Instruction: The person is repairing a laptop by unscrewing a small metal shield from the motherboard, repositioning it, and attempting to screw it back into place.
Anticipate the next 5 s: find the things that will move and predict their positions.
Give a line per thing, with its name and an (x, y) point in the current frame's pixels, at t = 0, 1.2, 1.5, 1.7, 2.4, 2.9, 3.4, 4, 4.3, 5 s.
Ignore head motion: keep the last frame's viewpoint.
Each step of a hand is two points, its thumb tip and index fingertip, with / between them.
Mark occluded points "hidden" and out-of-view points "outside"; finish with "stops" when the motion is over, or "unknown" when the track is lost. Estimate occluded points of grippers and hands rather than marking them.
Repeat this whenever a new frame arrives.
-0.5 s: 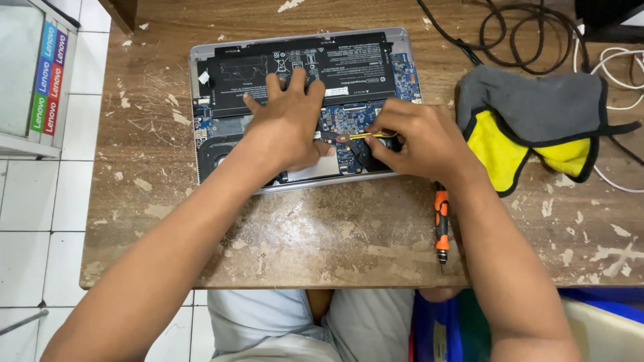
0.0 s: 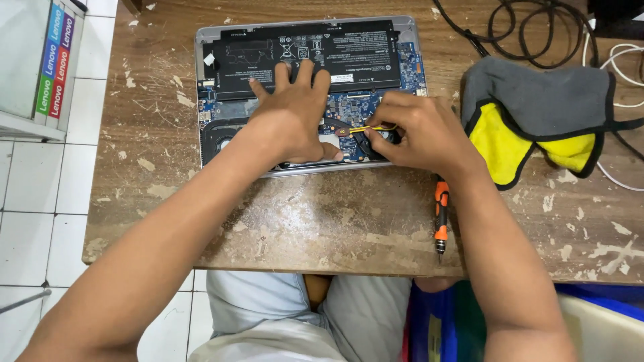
small yellow-handled brush: (364, 129) (363, 137) (364, 124) (364, 125) (366, 119) (362, 128) (376, 118) (392, 114) (387, 116) (364, 129)
left hand: (340, 157)/(323, 92) (291, 150)/(316, 94) (327, 159)/(322, 83) (330, 159)/(320, 87) (315, 139)/(322, 85) (304, 141)/(318, 97) (317, 145)/(319, 92) (347, 157)/(327, 76) (336, 115)/(325, 82) (314, 172)/(302, 166)
right hand: (372, 128)/(374, 130) (367, 137)/(371, 136) (370, 127)/(371, 125) (365, 128)/(370, 127) (372, 124)/(371, 119) (366, 130)/(371, 127) (379, 120)/(391, 119) (394, 115)/(400, 115) (389, 114)/(391, 113) (367, 130)/(366, 126)

